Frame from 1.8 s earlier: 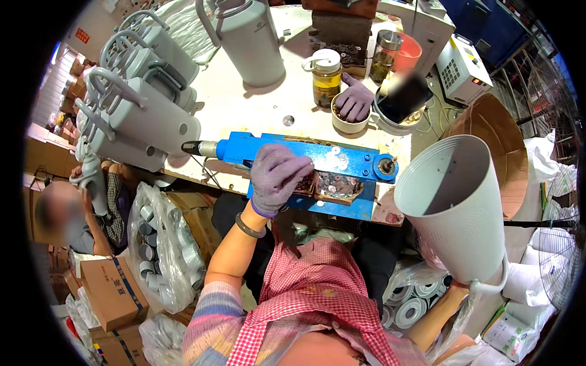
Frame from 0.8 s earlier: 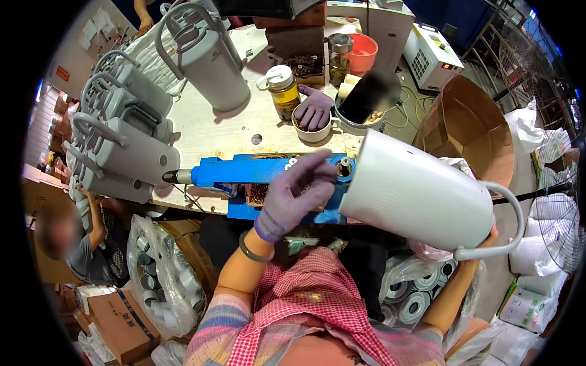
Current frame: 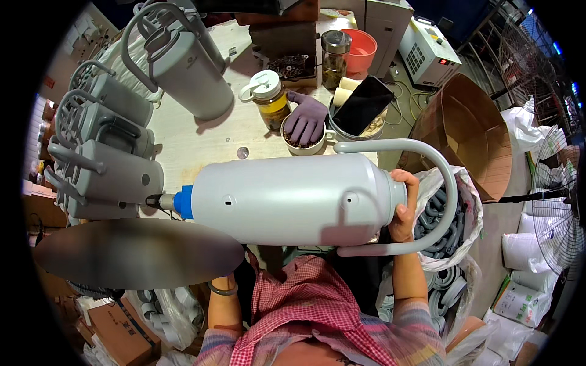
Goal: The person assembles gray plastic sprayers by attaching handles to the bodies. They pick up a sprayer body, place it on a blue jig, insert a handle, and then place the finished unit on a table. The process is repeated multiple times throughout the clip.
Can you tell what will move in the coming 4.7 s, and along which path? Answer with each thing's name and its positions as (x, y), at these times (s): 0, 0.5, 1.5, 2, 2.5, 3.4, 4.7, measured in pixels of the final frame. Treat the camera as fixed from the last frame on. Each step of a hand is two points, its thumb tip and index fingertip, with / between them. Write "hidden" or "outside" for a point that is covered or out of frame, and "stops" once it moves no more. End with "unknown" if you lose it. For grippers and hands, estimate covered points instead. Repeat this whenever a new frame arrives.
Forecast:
gray plastic jug body with loop handle: (293, 199) (292, 199) (271, 184) (278, 183) (280, 182) (279, 207) (262, 212)
dark gray curved side handle: hidden hidden (461, 227) (457, 239) (473, 276) (293, 118) (271, 164)
left hand: (210, 230)/(216, 214) (215, 230)/(216, 220) (203, 223)/(194, 209) (202, 216)/(205, 203) (205, 216)/(207, 202) (221, 223)/(222, 204) (228, 224)/(229, 204)
right hand: (399, 207)/(396, 177) (392, 210)/(391, 176) (473, 242)/(460, 246) (457, 247)/(459, 248) (460, 278)/(474, 273) (328, 145)/(319, 134) (292, 182)/(296, 157)

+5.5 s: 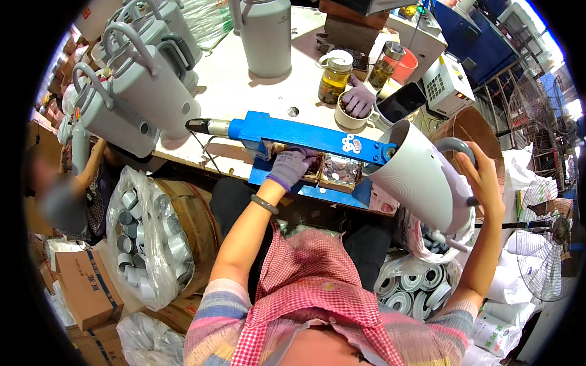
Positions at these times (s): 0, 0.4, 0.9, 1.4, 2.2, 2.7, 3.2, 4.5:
gray plastic jug body with loop handle: (423, 178) (422, 180) (425, 189) (422, 183) (422, 189) (430, 178) (417, 159) (405, 157)
dark gray curved side handle: (462, 151) (464, 167) (463, 181) (462, 180) (460, 183) (461, 163) (432, 137) (427, 151)
left hand: (315, 162)/(312, 155) (301, 161)/(297, 156) (400, 154)/(399, 147) (385, 157)/(385, 126) (394, 152)/(398, 142) (394, 157)/(395, 143) (375, 146)/(374, 151) (378, 159)/(378, 162)
right hand: (459, 154)/(459, 149) (460, 172)/(462, 166) (459, 188)/(462, 180) (458, 186)/(461, 181) (456, 188)/(459, 185) (462, 166)/(464, 171) (428, 143)/(440, 143) (419, 154)/(436, 156)

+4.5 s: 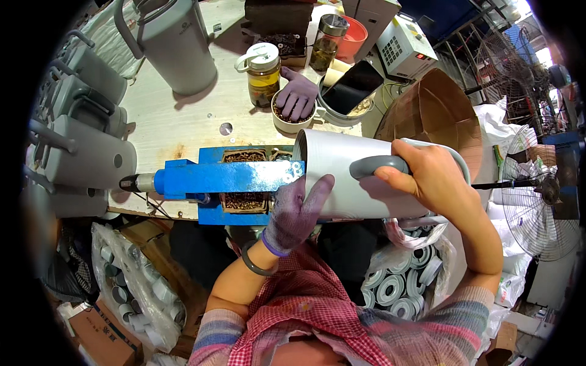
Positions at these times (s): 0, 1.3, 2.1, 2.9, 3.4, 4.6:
gray plastic jug body with loop handle: (362, 176) (359, 294) (256, 243) (240, 295) (184, 308) (93, 219)
dark gray curved side handle: (389, 166) (395, 243) (233, 181) (200, 250) (160, 286) (95, 178)
round gray base cap: hidden hidden (338, 304) (318, 302) (266, 279) hidden
left hand: (327, 184)/(330, 182) (325, 276)/(326, 260) (180, 287)/(170, 250) (172, 303)/(175, 290) (129, 358)/(108, 350) (91, 257)/(85, 253)
right hand: (378, 177)/(403, 165) (435, 251)/(436, 244) (356, 293)/(350, 286) (310, 341)/(315, 311) (270, 271)/(260, 248) (101, 166)/(111, 108)

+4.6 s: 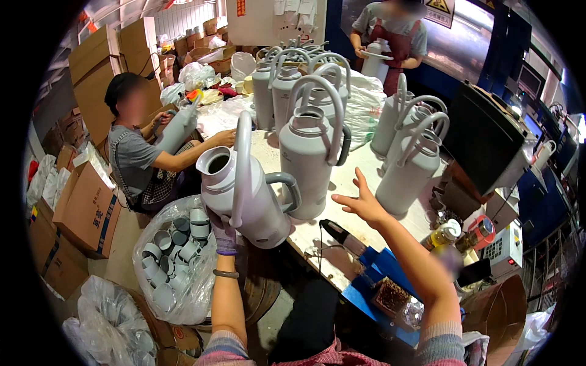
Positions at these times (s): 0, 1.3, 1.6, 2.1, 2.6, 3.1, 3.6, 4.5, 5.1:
gray plastic jug body with loop handle: (245, 197) (283, 161) stops
dark gray curved side handle: (290, 185) (323, 151) stops
gray plastic jug body with loop handle: (407, 176) (407, 176) (414, 172) (400, 309) outside outside (451, 364) (445, 358) (439, 357)
left hand: (215, 211)/(203, 197) (221, 170)/(219, 165) (274, 224)/(279, 205) (323, 324)/(327, 306) outside (391, 296)/(392, 286) (386, 293)/(381, 285) (454, 308)/(455, 303) (461, 313)/(464, 306)
right hand: (335, 198)/(358, 170) (413, 125)/(421, 116) (470, 149)/(489, 151) unknown

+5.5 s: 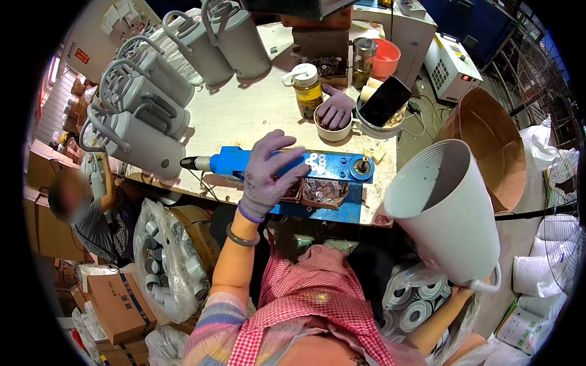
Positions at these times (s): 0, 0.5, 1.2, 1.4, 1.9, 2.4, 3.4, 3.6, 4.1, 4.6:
gray plastic jug body with loop handle: (447, 213) (459, 208) (430, 205) (403, 185) (319, 168) (311, 176) (303, 163) (311, 166) (314, 166) (309, 165)
dark gray curved side handle: hidden hidden hidden hidden hidden hidden (479, 241) (471, 240) (335, 82) (310, 114)
left hand: (314, 172)/(310, 144) (317, 177)/(317, 164) (352, 170)/(350, 138) (322, 187)/(328, 171) (242, 180)/(248, 183) (232, 185)/(235, 177) (229, 175)/(233, 166) (237, 174)/(239, 167) (254, 168)/(255, 165) (262, 173)/(262, 170)
right hand: (489, 266)/(483, 253) (486, 276)/(480, 261) (498, 243)/(495, 226) (490, 211)/(485, 192) (410, 181)/(403, 156) (463, 204)/(467, 204) (465, 254)/(477, 246) (472, 243)/(479, 238) (370, 98)/(356, 112) (326, 118)/(335, 133)

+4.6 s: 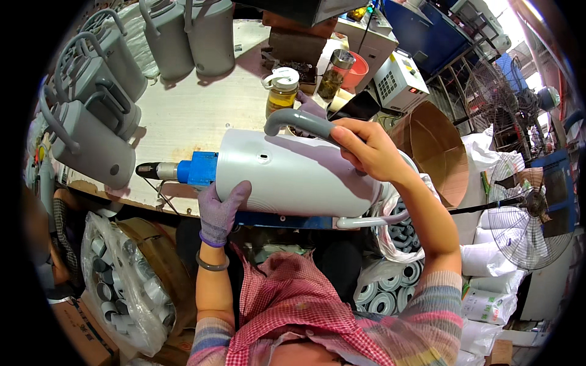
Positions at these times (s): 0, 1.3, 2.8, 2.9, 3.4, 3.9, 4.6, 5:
gray plastic jug body with loop handle: (295, 174) (358, 186) (391, 200) (389, 200) (383, 196) (386, 200) (391, 198) (393, 186)
dark gray curved side handle: (313, 124) (380, 126) (428, 187) (427, 188) (420, 184) (423, 189) (425, 187) (425, 171)
left hand: (246, 183)/(240, 179) (251, 199)/(247, 180) (339, 177)/(338, 166) (352, 173)/(352, 162) (353, 181)/(351, 161) (283, 190)/(292, 171) (350, 177)/(353, 163) (353, 179)/(355, 161)
right hand: (335, 130)/(334, 144) (373, 138)/(370, 122) (423, 196)/(425, 182) (423, 197)/(426, 183) (416, 192)/(418, 179) (421, 198)/(422, 186) (420, 195)/(422, 181) (424, 175)/(422, 169)

